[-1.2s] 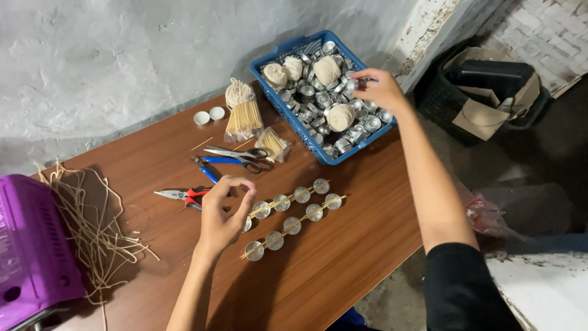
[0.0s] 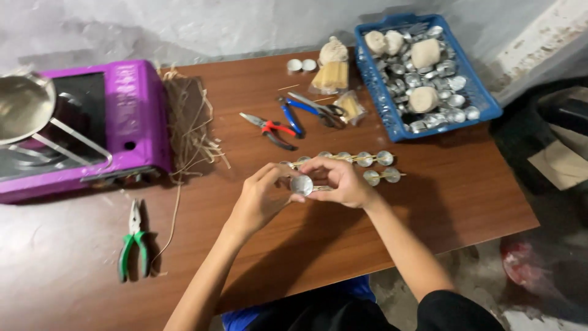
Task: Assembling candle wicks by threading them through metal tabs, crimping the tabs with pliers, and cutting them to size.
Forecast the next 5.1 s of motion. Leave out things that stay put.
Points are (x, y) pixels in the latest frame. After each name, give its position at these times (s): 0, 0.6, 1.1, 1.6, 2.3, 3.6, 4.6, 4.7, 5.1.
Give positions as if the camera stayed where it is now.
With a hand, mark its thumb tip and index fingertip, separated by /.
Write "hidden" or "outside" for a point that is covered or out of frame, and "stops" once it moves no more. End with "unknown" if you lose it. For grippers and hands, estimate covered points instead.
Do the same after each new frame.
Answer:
small aluminum tealight cup: (301, 185) (258, 222) (254, 230) stops
blue-handled cutting pliers: (291, 112) (291, 112) (291, 112) (291, 112) (291, 112) (276, 113) (244, 147) stops
short piece of wick: hidden hidden hidden hidden (200, 149) (201, 138) (210, 131) stops
left hand: (304, 196)/(295, 176) (258, 235)/(250, 216) (203, 170)/(201, 161) (201, 152)/(189, 141) (211, 141)/(204, 141) (201, 137)/(200, 134) (212, 136)/(209, 134) stops
right hand: (307, 198)/(302, 172) (269, 230)/(257, 214) (290, 188)/(285, 180) (295, 132)/(297, 123) (285, 138)/(297, 119) (274, 127)/(285, 109) (240, 153)/(238, 154) stops

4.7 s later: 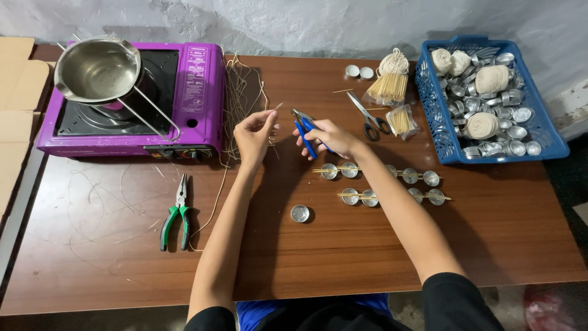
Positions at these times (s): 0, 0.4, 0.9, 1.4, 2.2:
right hand: (303, 136)/(298, 136) (301, 137)/(297, 138) (293, 131)/(299, 144) stops

